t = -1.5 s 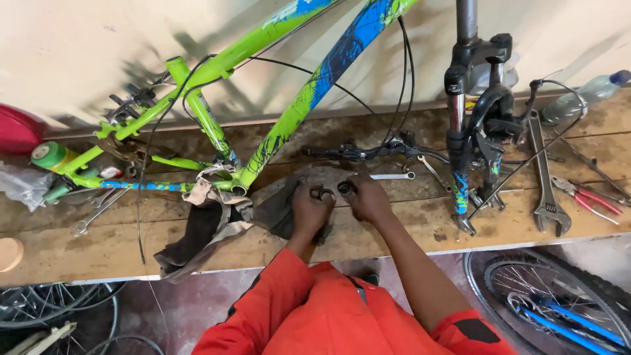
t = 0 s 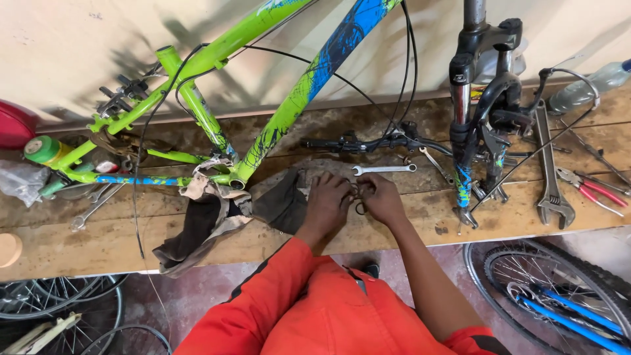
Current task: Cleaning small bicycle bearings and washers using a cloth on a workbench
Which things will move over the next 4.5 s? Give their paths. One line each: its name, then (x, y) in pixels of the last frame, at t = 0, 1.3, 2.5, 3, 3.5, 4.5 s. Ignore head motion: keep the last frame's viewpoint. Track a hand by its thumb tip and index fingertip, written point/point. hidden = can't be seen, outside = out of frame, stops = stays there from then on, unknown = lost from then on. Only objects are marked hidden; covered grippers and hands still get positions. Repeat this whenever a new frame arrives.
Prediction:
dark grey cleaning cloth: (280, 204) (298, 208) (313, 218) (315, 200) (318, 205) (325, 208)
black bearing cup: hidden hidden (296, 183) (280, 173) (281, 177) (318, 188)
black bearing cup: (355, 189) (323, 189) (323, 189) hidden hidden hidden
left hand: (353, 195)/(351, 194) (284, 187)/(277, 182) (300, 180)/(299, 174) (285, 160)/(286, 157) (285, 168)/(286, 163) (310, 170)/(327, 160)
right hand: (363, 189)/(358, 180) (312, 209)/(315, 204) (322, 209)/(323, 206) (316, 212)/(314, 202) (348, 187)/(349, 192) (342, 176)/(337, 179)

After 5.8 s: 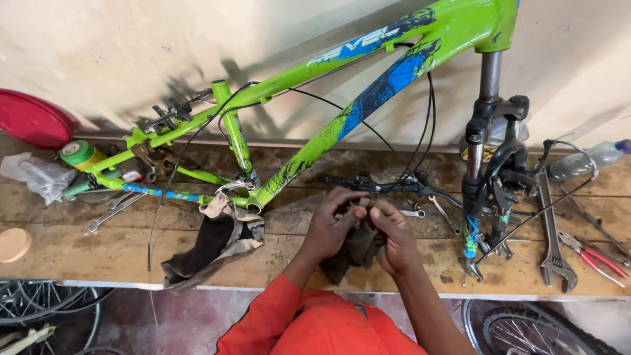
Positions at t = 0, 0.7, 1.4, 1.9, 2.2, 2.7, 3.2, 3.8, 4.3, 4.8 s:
dark grey cleaning cloth: (355, 247) (355, 254) (370, 246) (369, 248) (365, 253) (355, 253) (362, 252) (372, 251) (367, 250) (353, 253)
black bearing cup: (348, 208) (356, 212) (350, 208) (354, 210) (357, 216) (352, 210) (346, 204) (373, 212) (361, 200) (360, 198)
left hand: (361, 202)/(365, 187) (376, 218)/(379, 195) (368, 215)/(364, 175) (359, 218)/(368, 189) (379, 216)/(373, 206) (358, 203)/(361, 198) (353, 213)/(356, 183) (393, 218)/(394, 182) (358, 188)/(370, 195) (366, 196)/(370, 198)
right hand: (377, 214)/(371, 206) (375, 218)/(372, 209) (405, 205)/(388, 208) (397, 216)/(392, 203) (390, 217)/(386, 208) (372, 231)/(372, 232) (388, 207)/(387, 207) (390, 207)/(387, 206) (407, 200)/(403, 201) (367, 220)/(364, 214)

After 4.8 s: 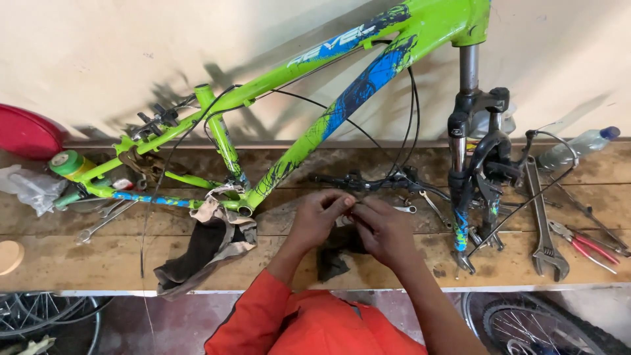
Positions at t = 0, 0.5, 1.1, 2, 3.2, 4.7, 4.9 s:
dark grey cleaning cloth: (338, 250) (351, 250) (347, 241) (341, 244) (350, 242) stops
black bearing cup: (342, 196) (339, 194) (339, 190) (338, 189) (336, 183) (342, 200) (344, 201)
left hand: (349, 193)/(354, 195) (349, 195)/(350, 179) (334, 184)/(346, 180) (354, 187)/(354, 175) (342, 186)/(342, 164) (352, 206)/(352, 181) (354, 212)/(352, 183)
right hand: (351, 217)/(348, 211) (375, 212)/(367, 204) (380, 191)/(381, 184) (356, 208)/(346, 193) (384, 193)/(378, 186) (370, 203)/(374, 191) (368, 207)/(374, 193)

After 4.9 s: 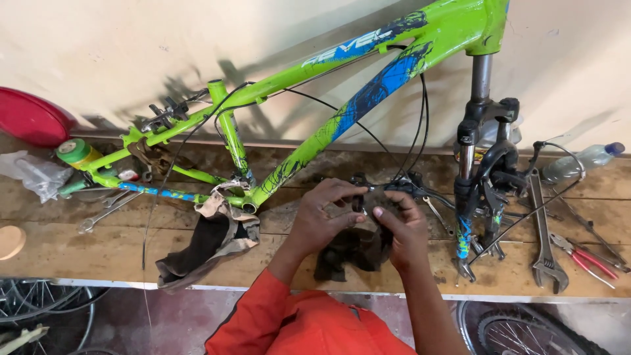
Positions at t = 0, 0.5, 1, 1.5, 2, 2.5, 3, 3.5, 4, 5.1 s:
dark grey cleaning cloth: (357, 247) (346, 251) (344, 255) (340, 255) (347, 254) stops
left hand: (365, 215)/(365, 185) (360, 210)/(363, 189) (357, 200)/(362, 184) (353, 196)/(359, 187) (361, 212)/(372, 195) (359, 193)/(362, 183) (358, 208)/(361, 197) (359, 207)/(358, 191) (359, 209)/(358, 212) (362, 217)/(366, 199)
right hand: (377, 211)/(383, 196) (362, 215)/(356, 213) (370, 210)/(359, 204) (354, 208)/(347, 208) (364, 209)/(361, 212) (356, 204)/(350, 194) (358, 213)/(353, 203) (358, 215)/(350, 212) (370, 201)/(371, 196) (364, 212)/(372, 199)

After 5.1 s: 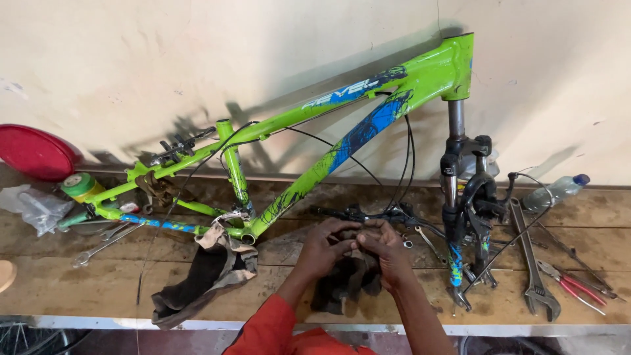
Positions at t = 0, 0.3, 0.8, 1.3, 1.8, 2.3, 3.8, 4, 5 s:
black bearing cup: (348, 235) (353, 240) (355, 225) (352, 228) (354, 230) (354, 230) (353, 230) (354, 227) (342, 220)
left hand: (358, 242)/(361, 226) (353, 229)/(356, 237) (359, 227)/(365, 215) (356, 226)/(360, 221) (356, 231)/(366, 218) (358, 228)/(359, 219) (357, 223)/(360, 218) (356, 226)/(359, 211) (335, 206)/(351, 216)
right hand: (360, 238)/(366, 226) (359, 231)/(371, 220) (361, 231)/(369, 221) (357, 232)/(365, 223) (362, 232)/(370, 220) (358, 240)/(366, 227) (359, 235)/(369, 230) (373, 231)/(383, 225) (383, 229)/(382, 221)

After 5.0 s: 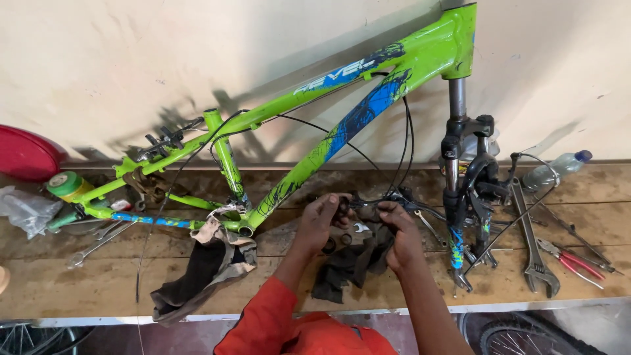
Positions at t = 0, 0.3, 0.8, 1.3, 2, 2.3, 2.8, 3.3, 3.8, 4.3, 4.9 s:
dark grey cleaning cloth: (354, 262) (354, 261) (352, 260) (348, 263) (347, 267) (342, 270) (352, 266) (346, 271) (350, 265) (343, 270) (350, 266)
black bearing cup: (341, 208) (344, 206) (348, 210) (353, 215) (354, 220) (354, 221) (354, 222) (347, 229) (351, 231) (347, 225) (348, 212)
left hand: (334, 194)/(350, 203) (336, 198)/(351, 194) (339, 200)/(351, 198) (347, 206)/(353, 202) (358, 215)/(364, 208) (351, 210)/(352, 221) (359, 216)/(364, 211) (344, 211)/(350, 226) (352, 214)/(354, 227) (344, 210)/(350, 220) (358, 223)/(354, 198)
right hand: (384, 215)/(382, 206) (383, 221)/(381, 206) (378, 222)/(379, 206) (364, 217)/(363, 212) (355, 222)/(360, 226) (353, 217)/(360, 224) (355, 224)/(355, 226) (349, 223)/(356, 221) (382, 203)/(386, 207) (348, 231)/(350, 212) (358, 221)/(371, 209)

